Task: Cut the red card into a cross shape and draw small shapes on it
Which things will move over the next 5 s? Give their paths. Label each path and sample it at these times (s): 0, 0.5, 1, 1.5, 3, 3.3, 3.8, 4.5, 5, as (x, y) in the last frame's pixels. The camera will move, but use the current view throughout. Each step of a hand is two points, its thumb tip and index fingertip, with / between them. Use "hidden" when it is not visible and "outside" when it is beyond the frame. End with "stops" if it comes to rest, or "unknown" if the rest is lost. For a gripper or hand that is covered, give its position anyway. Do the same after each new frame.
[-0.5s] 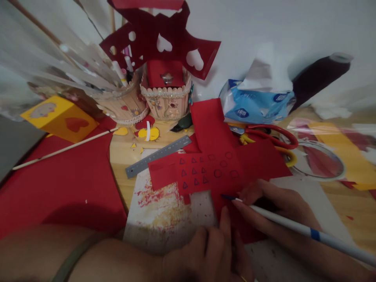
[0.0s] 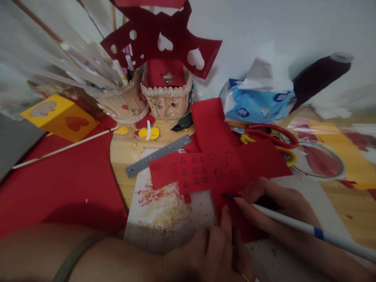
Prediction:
white marker with blue band: (294, 224) (293, 222) (291, 222) (291, 223) (314, 231) (308, 231) (310, 232) (321, 228) (320, 228)
left hand: (236, 236)/(232, 236) (235, 237)/(231, 236) (234, 236)/(230, 235) (236, 237)/(232, 236) (236, 235)/(234, 236) (238, 237)/(235, 238) (237, 236)/(235, 238) (240, 243)/(233, 241) (237, 236)/(234, 240)
right hand: (233, 195)/(248, 210) (233, 197)/(246, 212) (233, 196)/(248, 210) (233, 195)/(247, 209) (245, 197)/(267, 217) (242, 200)/(263, 219) (245, 199)/(265, 218) (252, 193)/(271, 213) (252, 190)/(271, 209)

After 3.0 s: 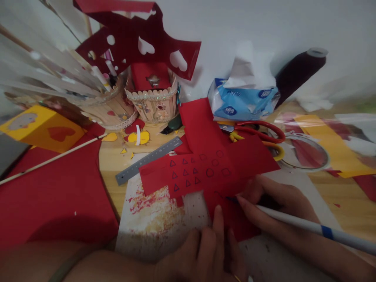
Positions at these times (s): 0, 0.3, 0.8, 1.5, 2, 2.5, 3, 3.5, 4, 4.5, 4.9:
white marker with blue band: (300, 223) (294, 224) (296, 225) (307, 220) (305, 220) (301, 217) (299, 220) (305, 220) (301, 222) (307, 218) (302, 215)
left hand: (229, 234)/(227, 235) (231, 236)/(228, 237) (230, 235)/(228, 237) (233, 242)/(227, 241) (230, 234)/(228, 239) stops
right hand: (235, 195)/(257, 213) (232, 198)/(253, 216) (235, 196)/(255, 214) (242, 190)/(261, 209) (242, 187)/(260, 205) (240, 185)/(258, 202) (238, 188)/(258, 206) (240, 192)/(259, 209) (238, 193)/(261, 211) (241, 190)/(260, 206) (240, 187)/(256, 202)

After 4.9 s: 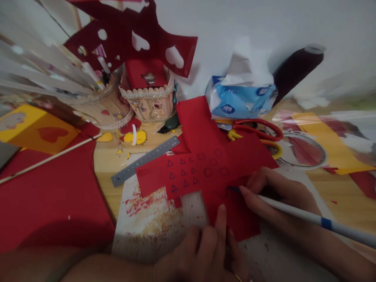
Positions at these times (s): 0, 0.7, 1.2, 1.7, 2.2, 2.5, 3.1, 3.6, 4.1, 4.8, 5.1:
white marker with blue band: (301, 214) (303, 214) (305, 215) (304, 215) (303, 218) (303, 218) (305, 220) (309, 220) (313, 218) (285, 227) (281, 225)
right hand: (239, 186)/(255, 201) (241, 186)/(258, 201) (241, 186)/(260, 202) (243, 185)/(259, 203) (241, 187)/(259, 205) (241, 189)/(259, 206) (242, 189)/(259, 209) (240, 193)/(261, 211) (244, 188)/(266, 207) (225, 201)/(243, 213) (224, 199)/(239, 211)

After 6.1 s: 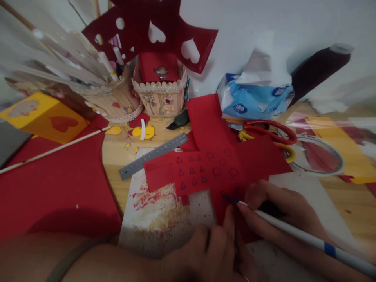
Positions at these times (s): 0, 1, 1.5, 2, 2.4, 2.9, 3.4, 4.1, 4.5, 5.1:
white marker with blue band: (302, 235) (316, 240) (318, 237) (329, 242) (339, 247) (368, 212) (345, 227) (300, 226) (300, 226) (302, 229)
small white marker cap: hidden hidden hidden hidden (255, 281) outside stops
left hand: (238, 241)/(233, 242) (243, 243)/(234, 238) (241, 245)/(232, 236) (242, 249)/(233, 238) (242, 252)/(235, 237) (242, 257)/(239, 238) (241, 266)/(237, 243) (241, 269)/(236, 244) (241, 271)/(236, 244) (239, 266)/(234, 242)
right hand: (231, 206)/(255, 218) (242, 202)/(265, 220) (242, 202)/(265, 220) unknown

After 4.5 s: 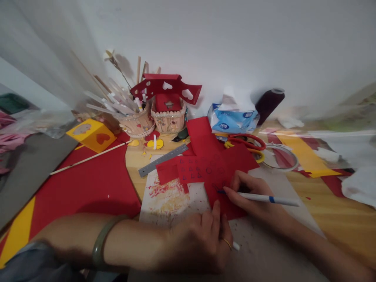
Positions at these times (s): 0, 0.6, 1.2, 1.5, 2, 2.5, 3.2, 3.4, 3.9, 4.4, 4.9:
white marker with blue band: (260, 197) (260, 198) (271, 191) (264, 200) (261, 200) stops
left hand: (226, 234)/(223, 219) (225, 230)/(222, 218) (224, 232)/(223, 218) (225, 231)/(223, 218) (225, 233)/(223, 218) (227, 233)/(222, 219) (227, 233)/(223, 220) (227, 233)/(222, 219) (229, 240)/(226, 222) stops
right hand: (224, 186)/(239, 196) (223, 185)/(238, 196) (230, 182)/(246, 190) (225, 188)/(241, 198) (224, 187)/(240, 198) (223, 188)/(239, 199) (223, 187)/(238, 198) (222, 189)/(237, 200) (223, 187)/(239, 197) (223, 190)/(239, 200) (223, 192)/(239, 202)

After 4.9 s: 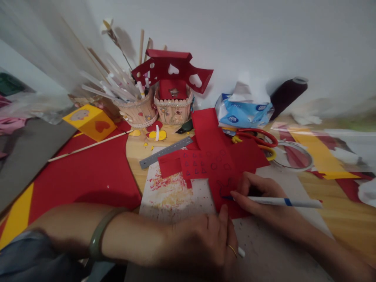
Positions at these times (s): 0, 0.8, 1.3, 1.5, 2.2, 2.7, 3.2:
white marker with blue band: (273, 201) (277, 202) (278, 201) (272, 201) (290, 196) (286, 202) (286, 202)
right hand: (230, 190)/(247, 202) (234, 193)/(253, 205) (234, 193)/(254, 203) (232, 193)/(250, 204) (243, 180)/(258, 188) (242, 183)/(257, 196) (242, 183)/(258, 196)

